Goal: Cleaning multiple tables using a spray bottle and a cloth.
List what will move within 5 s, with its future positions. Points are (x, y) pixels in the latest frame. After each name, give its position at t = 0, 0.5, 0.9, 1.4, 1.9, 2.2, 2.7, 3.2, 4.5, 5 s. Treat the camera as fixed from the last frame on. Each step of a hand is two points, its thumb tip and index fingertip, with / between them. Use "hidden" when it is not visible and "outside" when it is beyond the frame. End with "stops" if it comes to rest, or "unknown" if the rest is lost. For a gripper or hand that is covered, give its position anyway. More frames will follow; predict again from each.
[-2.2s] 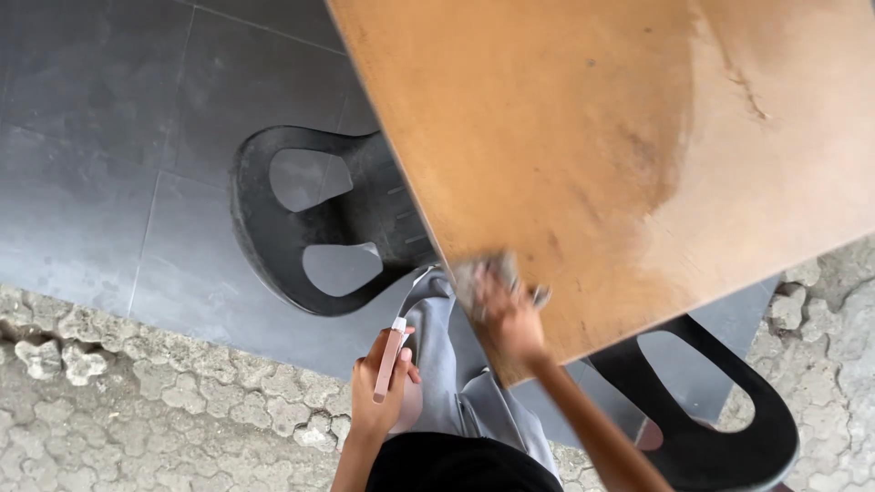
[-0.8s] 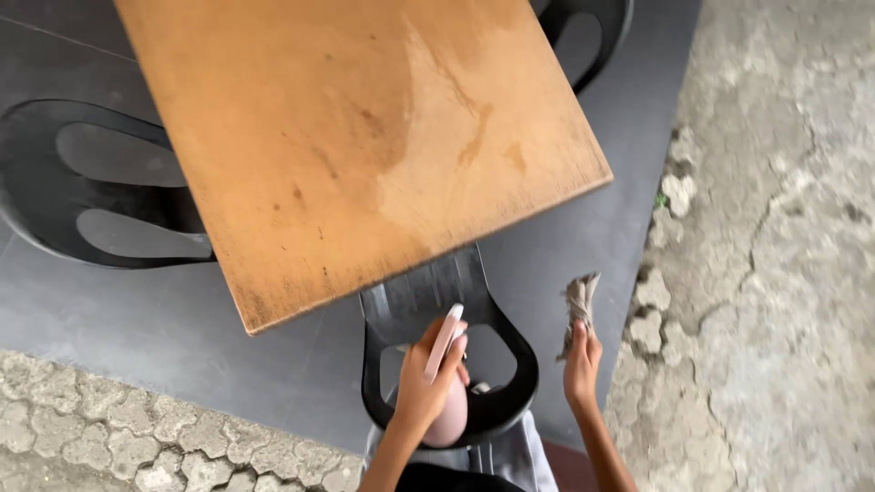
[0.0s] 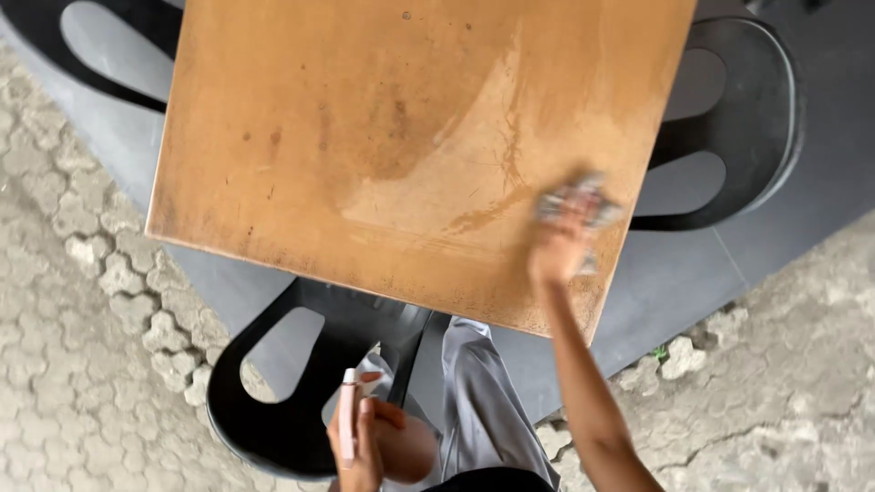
pink spray bottle: (388, 440) (423, 405) (448, 367) (435, 266) (431, 252) (428, 268) (421, 338) (380, 353) (422, 287) (443, 274)
gray cleaning cloth: (577, 210) (597, 213) (622, 245) (609, 174) (565, 242) (622, 21) (395, 244) (318, 182) (469, 83) (495, 254)
left hand: (364, 391)/(374, 371) (411, 365)/(413, 349) (432, 322)/(434, 308) (437, 262)/(418, 240) (441, 259)/(425, 242) (426, 266)/(421, 251) (414, 304)/(417, 297) (370, 326)/(364, 309) (424, 265)/(426, 250) (443, 257)/(443, 235)
right hand: (553, 226)/(564, 198) (575, 251)/(564, 219) (603, 272)/(596, 248) (604, 200)/(593, 165) (565, 254)/(551, 228) (600, 54)/(601, 10) (409, 259)/(376, 242) (337, 176)/(301, 161) (473, 96)/(445, 85) (583, 100)/(577, 73)

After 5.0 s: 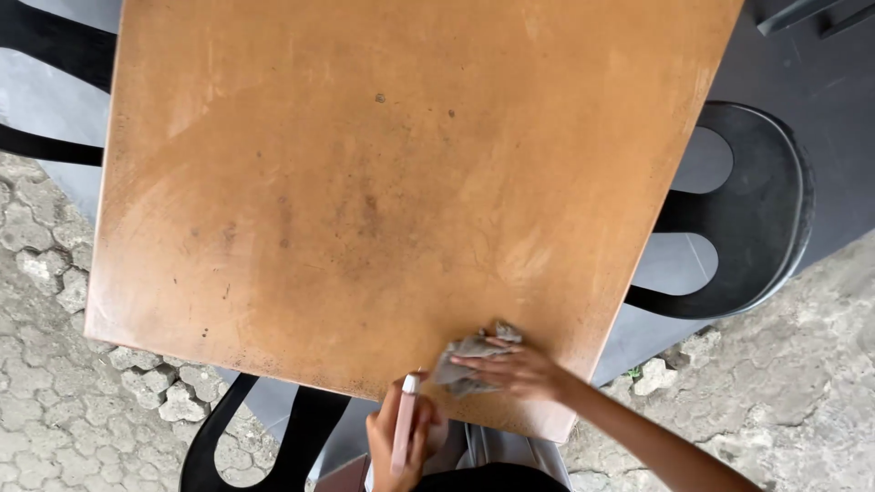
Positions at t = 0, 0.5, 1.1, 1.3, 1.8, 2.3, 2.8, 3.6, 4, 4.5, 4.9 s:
pink spray bottle: (417, 429) (466, 348) (521, 282) (527, 278) (430, 355) (340, 460) (423, 474) outside outside outside outside
gray cleaning cloth: (476, 361) (519, 315) (662, 145) (692, 18) outside (260, 323) (486, 370) outside outside outside outside
left hand: (418, 406)/(419, 377) (474, 357)/(467, 337) (537, 295)/(530, 275) (553, 293)/(548, 273) (451, 371)/(439, 363) outside/(339, 459) (426, 450)/(416, 420) outside outside outside outside
right hand: (577, 202)/(573, 168) (524, 322)/(502, 308) (636, 154)/(650, 111) (656, 40)/outside (433, 39)/(411, 0) (278, 313)/(235, 330) (488, 406)/(454, 402) outside/(874, 438) outside outside outside

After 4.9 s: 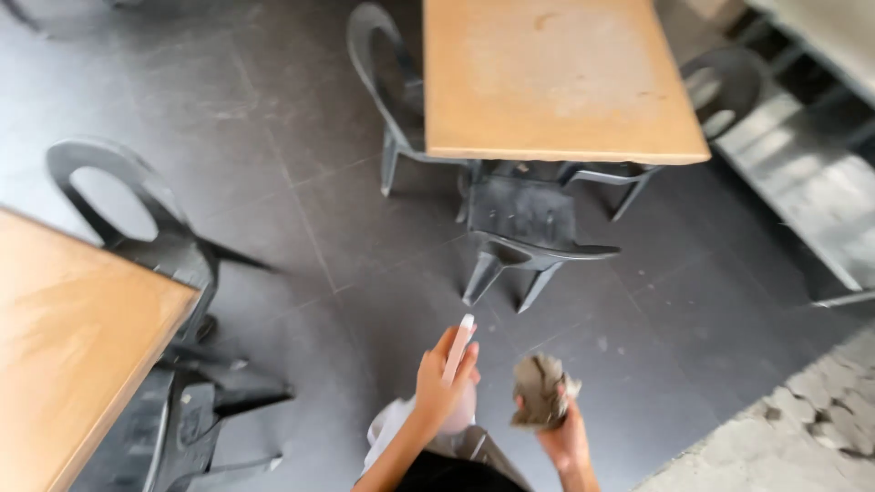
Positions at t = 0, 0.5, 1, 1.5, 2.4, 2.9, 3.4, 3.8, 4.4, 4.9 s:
pink spray bottle: (458, 385) (461, 237) (434, 114) (441, 36) (444, 39) (439, 28) (443, 40) (459, 58) (437, 20) (439, 28)
gray cleaning cloth: (541, 391) (539, 244) (498, 147) (509, 100) (619, 98) (456, 108) (450, 108) (630, 109) (563, 94) (502, 110)
left hand: (473, 341)/(472, 330) (480, 200)/(481, 202) (463, 90)/(461, 98) (451, 15)/(450, 22) (460, 30)/(458, 37) (446, 15)/(446, 31) (458, 33)/(456, 41) (491, 50)/(485, 58) (441, 14)/(445, 17) (442, 18)/(445, 26)
right hand: (558, 386)/(542, 366) (559, 241)/(546, 232) (515, 144)/(508, 141) (520, 95)/(508, 100) (605, 99)/(612, 103) (493, 89)/(492, 88) (448, 114)/(439, 112) (613, 112)/(622, 102) (517, 111)/(512, 105) (490, 113)/(480, 110)

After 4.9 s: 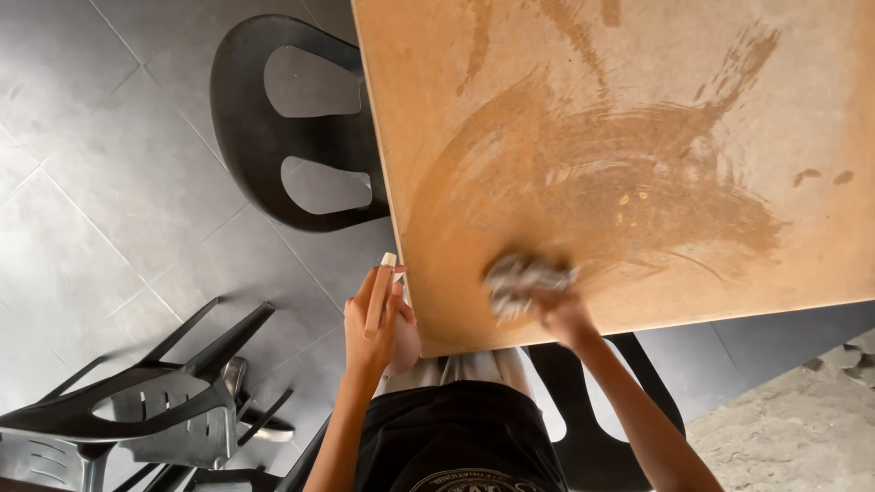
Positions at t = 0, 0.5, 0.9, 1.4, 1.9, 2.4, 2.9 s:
pink spray bottle: (394, 325) (400, 318) (398, 335) (388, 424) (366, 487) outside outside
gray cleaning cloth: (525, 284) (534, 295) (498, 323) (482, 331) (491, 320) (674, 441) outside
left hand: (394, 282)/(402, 273) (400, 281)/(408, 265) (399, 295)/(405, 278) (414, 378)/(416, 361) (399, 456)/(403, 432) (573, 465)/(562, 450) outside
right hand: (506, 297)/(490, 281) (517, 305)/(497, 295) (467, 319)/(447, 306) (483, 351)/(478, 326) (494, 337)/(489, 317) (696, 451)/(670, 441) outside

